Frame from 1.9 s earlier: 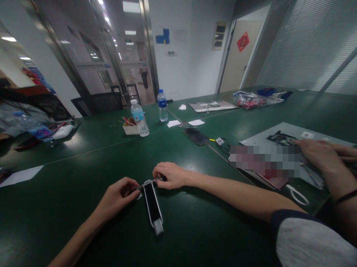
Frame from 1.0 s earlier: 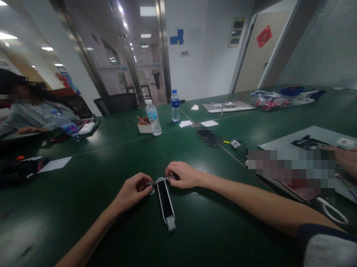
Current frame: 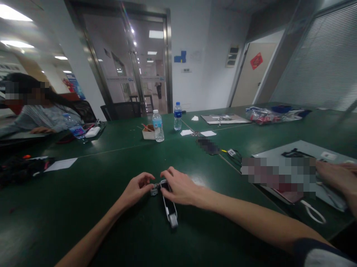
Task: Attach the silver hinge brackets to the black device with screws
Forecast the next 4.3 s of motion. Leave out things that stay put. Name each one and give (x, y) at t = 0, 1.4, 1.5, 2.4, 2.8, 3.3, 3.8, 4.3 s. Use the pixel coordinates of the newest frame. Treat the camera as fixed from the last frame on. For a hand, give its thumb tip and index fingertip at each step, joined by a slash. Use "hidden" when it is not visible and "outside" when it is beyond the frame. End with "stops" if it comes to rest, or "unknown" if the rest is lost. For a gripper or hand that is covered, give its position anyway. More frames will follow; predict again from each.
black device with silver frame: (169, 205) (182, 145) stops
right hand: (163, 189)/(162, 179) (182, 143)/(178, 140) stops

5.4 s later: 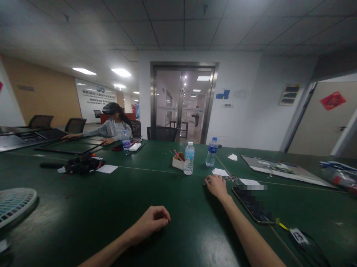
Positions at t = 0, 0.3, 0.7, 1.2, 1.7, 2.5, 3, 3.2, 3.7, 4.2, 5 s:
black device with silver frame: (209, 185) (215, 187) (216, 187) (214, 187) (213, 186) (214, 188) stops
right hand: (207, 180)/(208, 180) (212, 180)/(219, 179) (212, 182)/(221, 180) (211, 182)/(221, 180) (209, 180)/(219, 178) (209, 179)/(219, 178) (218, 178)/(219, 180) (222, 183)/(219, 183) (204, 181)/(205, 181) (212, 182)/(216, 179) (212, 186)/(217, 187)

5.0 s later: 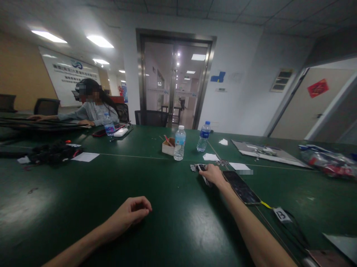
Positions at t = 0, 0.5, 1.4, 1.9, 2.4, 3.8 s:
black device with silver frame: (205, 175) (207, 169) (207, 170) (208, 172) hidden (154, 252)
left hand: (149, 211)/(149, 212) (148, 211)/(148, 213) (149, 211)/(149, 213) (150, 211)/(149, 213) (149, 210)/(149, 213) (154, 241)/(158, 232)

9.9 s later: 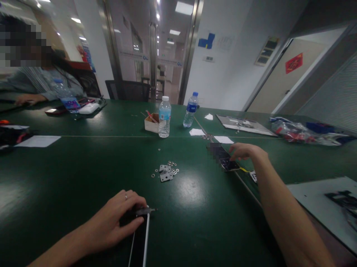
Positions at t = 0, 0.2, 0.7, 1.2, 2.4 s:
right hand: (232, 160)/(229, 154) (232, 160)/(229, 154) (232, 160)/(229, 154) (232, 160)/(229, 154) (175, 164)/(169, 164)

